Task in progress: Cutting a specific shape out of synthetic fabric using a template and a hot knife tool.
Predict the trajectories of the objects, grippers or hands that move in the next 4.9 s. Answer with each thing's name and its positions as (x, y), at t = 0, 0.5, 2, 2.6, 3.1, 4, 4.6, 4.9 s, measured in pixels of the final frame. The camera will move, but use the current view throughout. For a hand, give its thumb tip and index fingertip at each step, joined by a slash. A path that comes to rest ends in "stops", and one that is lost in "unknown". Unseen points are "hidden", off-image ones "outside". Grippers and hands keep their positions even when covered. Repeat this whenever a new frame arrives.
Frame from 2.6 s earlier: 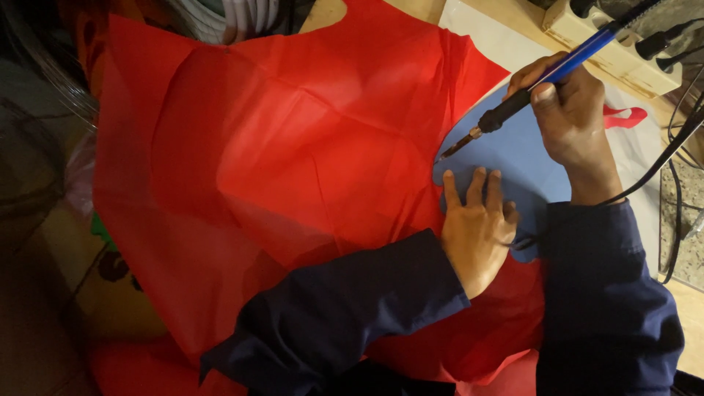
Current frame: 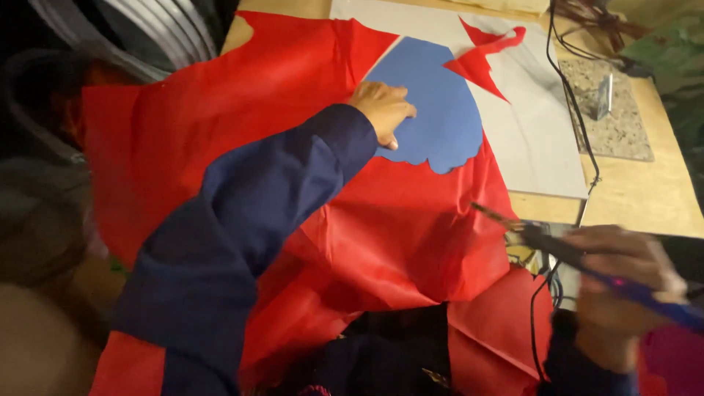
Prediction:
blue and black soldering iron: (594, 270) (431, 235) (372, 168) (370, 161) (370, 163) (380, 173) (395, 176) (399, 176)
left hand: (394, 149)/(412, 119) (390, 134)/(413, 112) (391, 123)/(400, 99) (386, 114)/(394, 104) (388, 121)/(397, 103) (388, 133)/(403, 100) stops
right hand: (583, 260)/(591, 253) (415, 235)/(430, 222) (358, 160)/(375, 154) (354, 152)/(371, 148) (357, 154)/(374, 152) (363, 164)/(384, 164) (385, 162)/(395, 165) (391, 162)/(399, 163)

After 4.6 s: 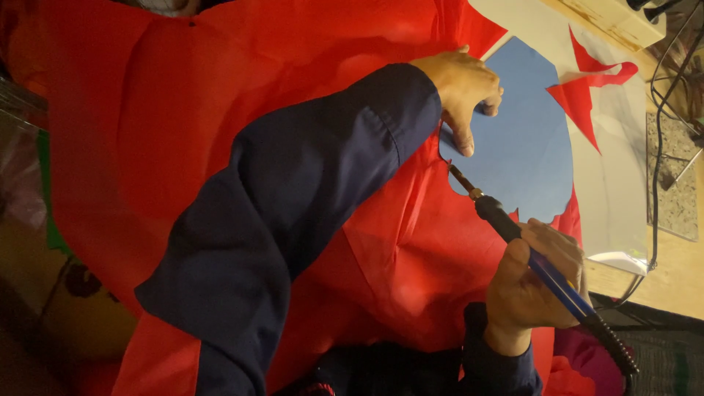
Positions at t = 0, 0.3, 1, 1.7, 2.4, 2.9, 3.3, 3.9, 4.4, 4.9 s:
blue and black soldering iron: (533, 257) (537, 257) (538, 257) (515, 240) (516, 245) (530, 254) (535, 252) (533, 255) (533, 275) (565, 308)
right hand: (526, 235)/(529, 237) (532, 238)/(534, 236) (532, 238)/(535, 237) (510, 227)/(521, 226) (505, 228)/(515, 225) (518, 239)/(528, 236) (527, 238)/(538, 236) (522, 242)/(534, 238) (527, 252)/(533, 251) (579, 288)/(571, 289)

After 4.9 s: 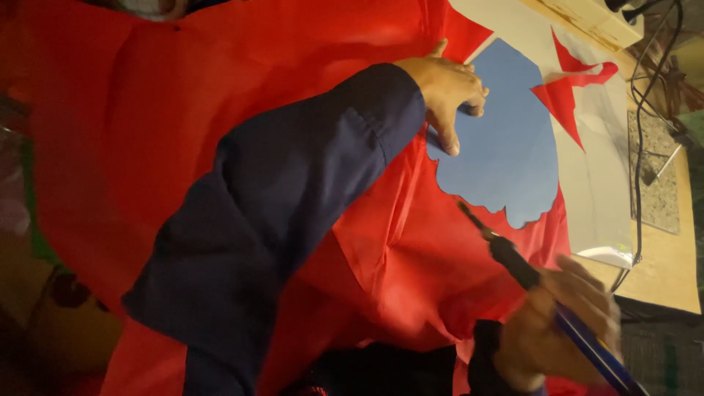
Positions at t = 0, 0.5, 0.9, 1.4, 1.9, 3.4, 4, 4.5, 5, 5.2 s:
blue and black soldering iron: (550, 303) outside outside outside outside (699, 198) (698, 198) (694, 190) (702, 191) outside
small metal soldering iron stand: (657, 166) (657, 166) (657, 166) (657, 166) (688, 158) (679, 168) stops
left hand: (454, 159)/(471, 116) (457, 147)/(484, 112) (449, 141)/(476, 108) (441, 144)/(473, 110) stops
right hand: (563, 283)/(555, 284) outside outside (676, 163)/outside outside (698, 230)/(699, 191) (680, 247)/(693, 243) (669, 232)/(670, 229) (689, 234)/(676, 237) (694, 231)/(678, 244)

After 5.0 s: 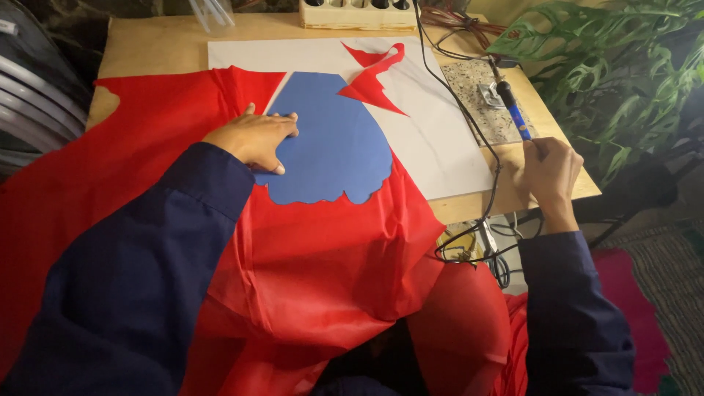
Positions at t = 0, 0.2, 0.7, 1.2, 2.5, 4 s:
large red fabric sheet: (231, 220) (231, 220) (231, 220) (231, 220) (197, 288) (223, 250)
left hand: (278, 173)/(295, 135) (277, 173)/(295, 135) (278, 174)/(296, 134) (280, 173)/(296, 133) (290, 209)/(251, 137) (343, 202)/(366, 153)
right hand: (531, 144)/(529, 150) (534, 140)/(532, 155) (521, 144)/(523, 153) (524, 142)/(545, 128) (297, 147)/(290, 121) (399, 209)/(398, 171)

